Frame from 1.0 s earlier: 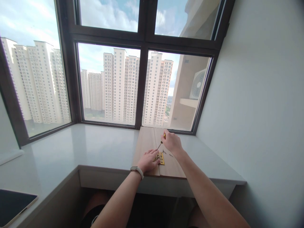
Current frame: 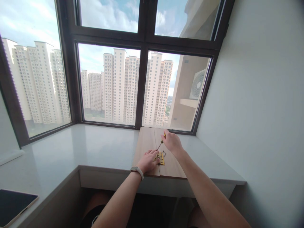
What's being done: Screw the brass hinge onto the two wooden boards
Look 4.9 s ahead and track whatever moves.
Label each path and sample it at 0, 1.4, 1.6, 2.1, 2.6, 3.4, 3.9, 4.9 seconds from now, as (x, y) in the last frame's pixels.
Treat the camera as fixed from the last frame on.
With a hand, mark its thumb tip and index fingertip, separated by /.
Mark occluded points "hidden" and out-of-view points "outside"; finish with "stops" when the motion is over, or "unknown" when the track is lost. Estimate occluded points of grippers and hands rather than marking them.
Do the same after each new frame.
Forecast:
yellow and black screwdriver: (163, 141) (159, 142) stops
small metal screw: (157, 151) (156, 156) (156, 156) (157, 157) stops
left hand: (159, 160)/(160, 151) (152, 159)/(158, 159) (152, 159)/(158, 159) (152, 159)/(158, 159) (156, 158)/(158, 157) (156, 157)/(157, 158) (158, 149)/(156, 139) (159, 140)/(162, 135)
right hand: (163, 135)/(165, 136) (159, 138)/(160, 136) (159, 138)/(160, 136) (158, 139)/(159, 137) (157, 139)/(158, 138) (157, 139)/(155, 138) (156, 138)/(159, 139) (165, 156)/(166, 152)

